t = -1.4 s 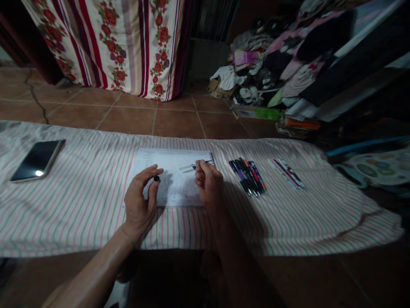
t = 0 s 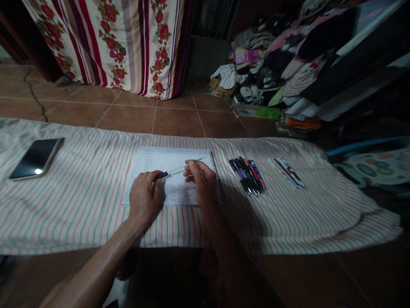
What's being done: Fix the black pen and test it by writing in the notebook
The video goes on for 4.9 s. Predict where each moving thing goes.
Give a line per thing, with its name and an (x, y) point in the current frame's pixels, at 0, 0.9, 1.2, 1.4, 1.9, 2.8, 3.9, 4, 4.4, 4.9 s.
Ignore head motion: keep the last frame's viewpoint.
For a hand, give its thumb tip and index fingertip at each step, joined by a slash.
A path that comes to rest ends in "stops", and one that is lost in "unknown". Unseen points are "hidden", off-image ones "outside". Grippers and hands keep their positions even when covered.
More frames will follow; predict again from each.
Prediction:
thin ink refill: (184, 167) (185, 167) (182, 168) (179, 169) (180, 169) (180, 169) (183, 168) (184, 169) (181, 168) (173, 165)
left hand: (159, 179)/(162, 174) (162, 180)/(165, 175) (164, 181)/(167, 176) (165, 182)/(168, 176) (168, 182)/(170, 176) (168, 181)/(169, 176) (168, 181)/(170, 176) (169, 182)/(170, 176) (169, 181)/(169, 175) (165, 177)/(166, 174)
right hand: (190, 161)/(185, 165) (187, 163)/(182, 166) (181, 165)/(176, 168) (178, 167)/(172, 169) (178, 167)/(171, 169) (177, 169)/(176, 167) (181, 168)/(180, 168) (182, 167)/(181, 168) (178, 169)/(177, 169) (202, 169)/(200, 166)

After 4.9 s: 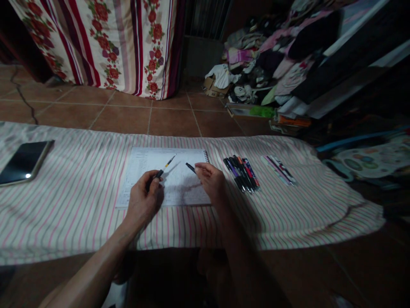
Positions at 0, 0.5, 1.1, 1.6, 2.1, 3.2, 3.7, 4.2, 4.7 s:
black pen upper barrel: (156, 176) (156, 176) (156, 178) (159, 178) (164, 181) (170, 185) stops
black pen tip section: (192, 169) (193, 169) (192, 164) (204, 156) (205, 163) (201, 165) (198, 166) (190, 170) (185, 173)
thin ink refill: (167, 165) (166, 164) (167, 167) (171, 168) (177, 172) (186, 176) (184, 177) hidden hidden
left hand: (159, 178)/(160, 174) (159, 178)/(160, 173) (162, 179)/(162, 177) (164, 180)/(164, 177) (168, 183)/(167, 179) (174, 187)/(173, 183) (174, 187)/(174, 183) unknown
right hand: (197, 168)/(194, 166) (198, 172)/(196, 168) (196, 169)/(194, 165) (210, 159)/(208, 154) (211, 159)/(210, 154) (206, 160)/(204, 157) (203, 161)/(201, 158) (195, 164)/(193, 161) (188, 169)/(187, 166)

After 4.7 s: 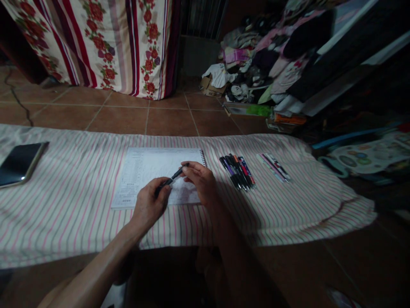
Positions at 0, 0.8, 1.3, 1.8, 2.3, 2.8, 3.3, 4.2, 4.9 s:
black pen upper barrel: (165, 184) (163, 184) (168, 203) outside hidden hidden hidden hidden hidden
black pen tip section: (179, 172) (178, 175) (185, 196) outside hidden hidden hidden hidden hidden
left hand: (169, 186)/(169, 182) (167, 187)/(168, 183) (165, 206)/(171, 198) outside unknown
right hand: (183, 167)/(182, 164) (177, 172)/(180, 173) (182, 183)/(194, 199) outside unknown

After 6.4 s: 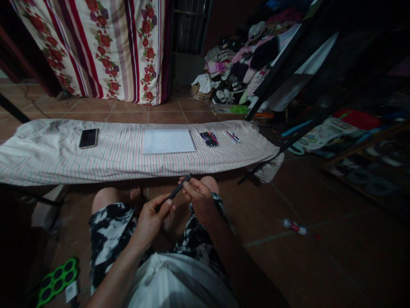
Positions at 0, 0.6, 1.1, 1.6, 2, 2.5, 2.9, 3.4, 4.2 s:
left hand: (176, 200)/(176, 196) (173, 200)/(175, 192) (171, 200)/(174, 193) (174, 199)/(172, 212) (173, 200)/(174, 197) (170, 201)/(172, 195) (174, 201)/(176, 200) stops

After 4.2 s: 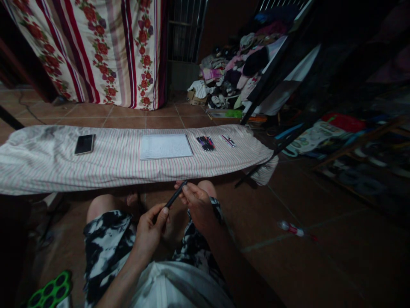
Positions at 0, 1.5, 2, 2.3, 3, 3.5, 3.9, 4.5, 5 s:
left hand: (171, 208)/(172, 208) (171, 210)/(171, 212) (171, 209)/(172, 212) (173, 209)/(173, 213) (173, 210)/(175, 214) (171, 212)/(174, 211) (174, 213)/(178, 213) (176, 209)/(178, 208) (173, 199)/(171, 214)
right hand: (182, 185)/(177, 184) (176, 190)/(175, 186) (174, 192)/(174, 185) (176, 191)/(174, 185) (181, 188)/(175, 183) (180, 189)/(176, 186) (180, 187)/(177, 188) (183, 182)/(178, 185) (176, 199)/(167, 191)

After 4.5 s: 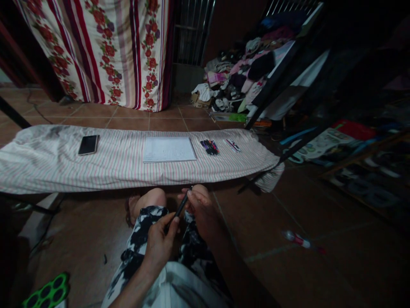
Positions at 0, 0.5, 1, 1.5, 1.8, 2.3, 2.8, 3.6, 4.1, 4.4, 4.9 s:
black pen upper barrel: (179, 210) (175, 203) (201, 189) (208, 163) (201, 147) (172, 137) (164, 139) stops
black pen tip section: (188, 194) (178, 190) (190, 182) (191, 158) (185, 146) (160, 136) (154, 142) stops
left hand: (179, 217)/(181, 216) (176, 207)/(174, 222) (177, 190)/(178, 200) (173, 167)/(176, 168) (170, 156)/(171, 157) (155, 151)/(157, 154) stops
right hand: (188, 190)/(181, 191) (179, 206)/(170, 197) (189, 184)/(186, 180) (193, 158)/(194, 160) (185, 143)/(188, 147) (157, 135)/(159, 136) (151, 140)/(152, 143) stops

